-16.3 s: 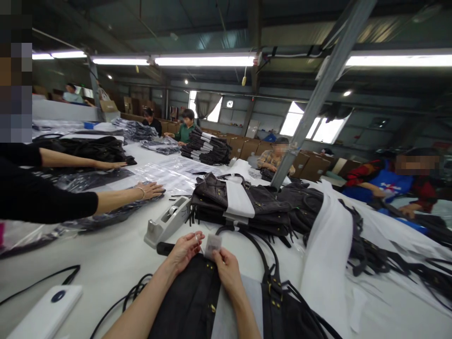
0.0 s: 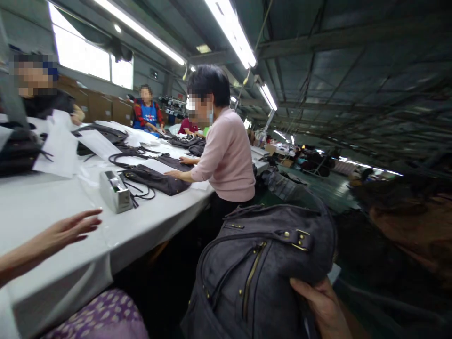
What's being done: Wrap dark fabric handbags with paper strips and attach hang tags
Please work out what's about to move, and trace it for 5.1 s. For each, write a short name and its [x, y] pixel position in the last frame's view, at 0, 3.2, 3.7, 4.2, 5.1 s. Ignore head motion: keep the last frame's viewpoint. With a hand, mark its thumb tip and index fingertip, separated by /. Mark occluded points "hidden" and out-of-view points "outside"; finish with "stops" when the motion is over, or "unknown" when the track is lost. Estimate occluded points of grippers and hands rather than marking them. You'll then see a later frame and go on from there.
dark fabric handbag: [258, 275] outside outside outside outside

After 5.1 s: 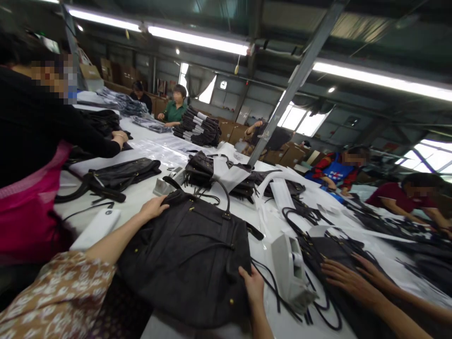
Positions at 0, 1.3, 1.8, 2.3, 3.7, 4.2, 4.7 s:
dark fabric handbag: [187, 259] hidden hidden [207, 234] [212, 231] [207, 231] [211, 203]

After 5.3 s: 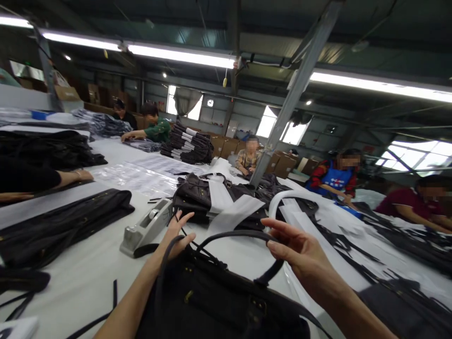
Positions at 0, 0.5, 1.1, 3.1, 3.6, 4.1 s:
dark fabric handbag: [219, 303] [205, 317] [200, 309] [232, 278] [176, 266] [179, 272]
small white paper strip: hidden hidden hidden [289, 248] [297, 218] [221, 251]
left hand: [192, 231]/[191, 211] [214, 252]/[215, 253] [206, 238]/[201, 223] [224, 252]/[228, 255] [222, 238]/[225, 245] [219, 233]/[222, 242]
right hand: [268, 239]/[262, 220] [242, 294]/[233, 253] [220, 251]/[210, 239] [281, 247]/[284, 251] [296, 220]/[295, 220] [223, 248]/[221, 251]

